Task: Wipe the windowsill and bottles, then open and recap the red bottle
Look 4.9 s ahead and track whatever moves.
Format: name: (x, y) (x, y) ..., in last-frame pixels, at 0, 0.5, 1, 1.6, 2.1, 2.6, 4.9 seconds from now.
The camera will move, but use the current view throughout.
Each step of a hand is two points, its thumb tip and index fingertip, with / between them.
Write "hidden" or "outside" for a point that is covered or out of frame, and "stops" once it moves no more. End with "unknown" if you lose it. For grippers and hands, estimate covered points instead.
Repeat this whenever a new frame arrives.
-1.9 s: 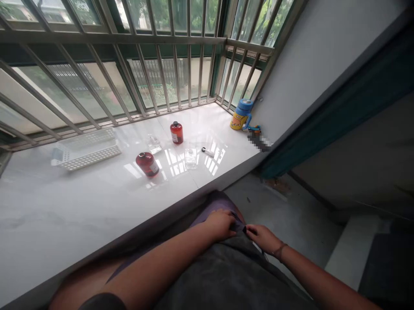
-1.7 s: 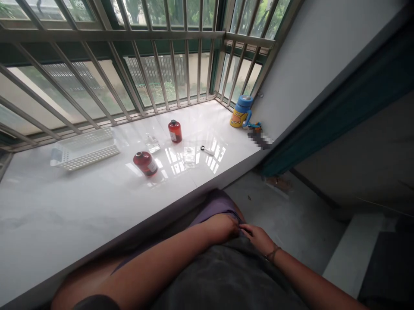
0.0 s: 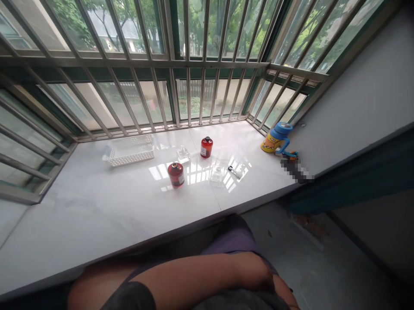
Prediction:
white tissue: hidden (290, 293) (266, 240) (236, 232) (218, 208) (190, 205) (184, 193)
white tissue: hidden hidden (243, 238) (208, 226) (192, 259) (223, 232) hidden
left hand: (271, 298)/(265, 299) (270, 292)/(268, 291) (249, 234)/(247, 223) (206, 220)/(201, 224) (195, 239)/(190, 235) (225, 238)/(217, 235) (177, 190)/(177, 187)

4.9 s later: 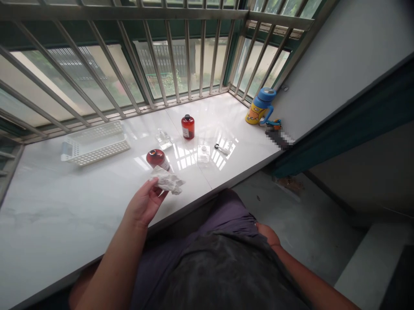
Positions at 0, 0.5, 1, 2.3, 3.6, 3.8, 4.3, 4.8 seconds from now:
white tissue: (168, 181) (168, 191) (160, 192) (182, 186) (171, 195) (170, 197) (161, 198) (170, 187)
left hand: (159, 179)/(159, 175) (160, 183)/(160, 181) (163, 186)/(158, 189) (148, 211)/(148, 216) (160, 212)/(163, 211) (155, 219)/(160, 217) (159, 223)/(163, 212) (147, 227)/(151, 217)

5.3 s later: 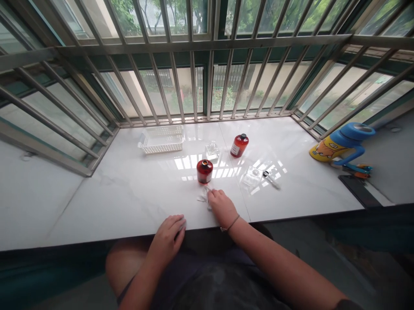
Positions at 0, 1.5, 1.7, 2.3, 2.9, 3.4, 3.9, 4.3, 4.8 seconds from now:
white tissue: (206, 197) (210, 186) (229, 186) (228, 205) (231, 218) (213, 217) (201, 186) (220, 197) (249, 214)
left hand: (183, 228)/(187, 222) (179, 235)/(183, 229) (177, 239)/(182, 232) (181, 240)/(185, 231) (220, 210)/(225, 210) (214, 225)/(212, 213) (202, 191)/(203, 193) (225, 180)/(229, 181) (240, 219)/(247, 215)
right hand: (213, 199)/(207, 195) (215, 195)/(211, 188) (230, 192)/(225, 188) (235, 212)/(225, 207) (233, 219)/(225, 215) (214, 216)/(214, 214) (222, 224)/(219, 225) (238, 234)/(233, 235) (249, 221)/(242, 209)

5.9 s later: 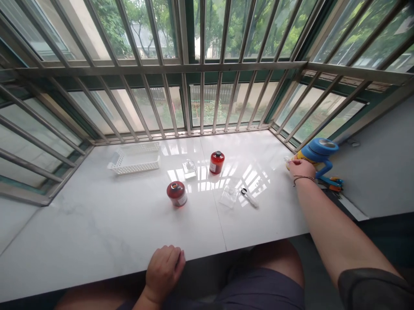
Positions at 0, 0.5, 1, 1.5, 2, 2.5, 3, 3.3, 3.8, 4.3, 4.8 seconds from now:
red bottle with white label: (177, 194) (177, 194) (176, 192) (182, 207) (184, 210) stops
white tissue: (289, 161) (280, 172) stops
white spray pump top: (252, 201) (252, 201) (252, 201) (260, 200) (256, 197) (247, 190) (234, 191) (230, 199) (231, 207) stops
clear square glass bottle: (228, 197) (228, 197) (228, 197) (228, 197) (228, 197) (228, 197) (228, 197) (228, 197) (228, 212) stops
left hand: (180, 251)/(179, 259) (174, 239)/(172, 244) (186, 198)/(172, 185) (191, 215)/(179, 198) (187, 226)/(174, 208) (187, 226)/(175, 209) (186, 235)/(174, 223) (221, 252)/(218, 230) (237, 223)/(228, 201) stops
right hand: (290, 162)/(291, 164) (271, 175)/(272, 174) (249, 198)/(249, 192) (255, 198)/(258, 194) (252, 197)/(254, 193) (244, 194)/(243, 186) (235, 193)/(232, 188) (233, 204)/(226, 200) (232, 213)/(230, 205) (242, 210)/(224, 201) (233, 214)/(233, 193)

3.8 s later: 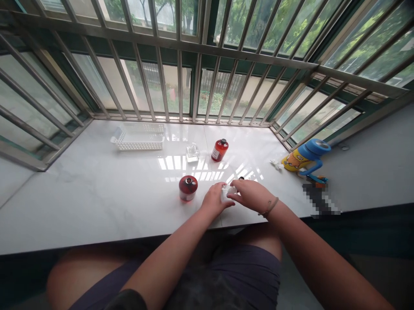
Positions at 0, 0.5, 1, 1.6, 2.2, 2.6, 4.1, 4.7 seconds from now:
black bottle cap: (241, 178) (241, 178) (241, 178) (241, 178) (241, 178) (241, 178) (241, 180) (207, 179)
white spray pump top: (232, 189) (232, 190) (233, 192) (234, 192) (233, 192) (235, 195) (229, 180) hidden
clear square glass bottle: (226, 195) (228, 195) (227, 196) (228, 198) (228, 198) (229, 199) (225, 184) (225, 184)
left hand: (234, 204)/(228, 185) (234, 206)/(228, 186) (234, 206)/(227, 188) (233, 204)/(227, 188) (234, 204)/(228, 188) (235, 206)/(229, 190) (239, 225)/(232, 193) (198, 194)/(184, 174)
right hand: (232, 194)/(231, 187) (242, 191)/(227, 182) (233, 195)/(235, 177) (232, 196)/(246, 178) (232, 196)/(243, 181) (232, 195)/(243, 184) (241, 181)/(246, 173) (211, 183)/(207, 176)

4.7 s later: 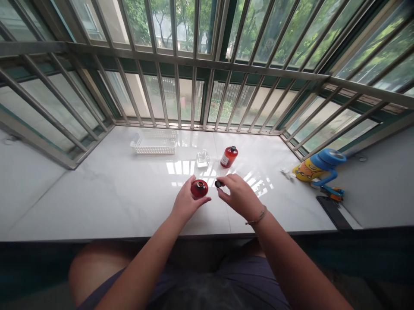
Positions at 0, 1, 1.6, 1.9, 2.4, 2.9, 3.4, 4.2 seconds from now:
black bottle cap: (219, 183) hidden (197, 184) (197, 184) (197, 185) hidden hidden hidden
left hand: (209, 198)/(195, 177) (205, 198)/(198, 181) (204, 198)/(198, 181) (203, 199)/(199, 181) (205, 198)/(200, 182) (200, 194)/(201, 184) (207, 199)/(204, 185) (206, 203)/(205, 188)
right hand: (222, 188)/(218, 181) (196, 188)/(206, 189) (206, 192)/(203, 187) (205, 194)/(203, 187) (198, 190)/(205, 187) (196, 186)/(204, 192) (195, 185)/(205, 190) (201, 188)/(204, 192)

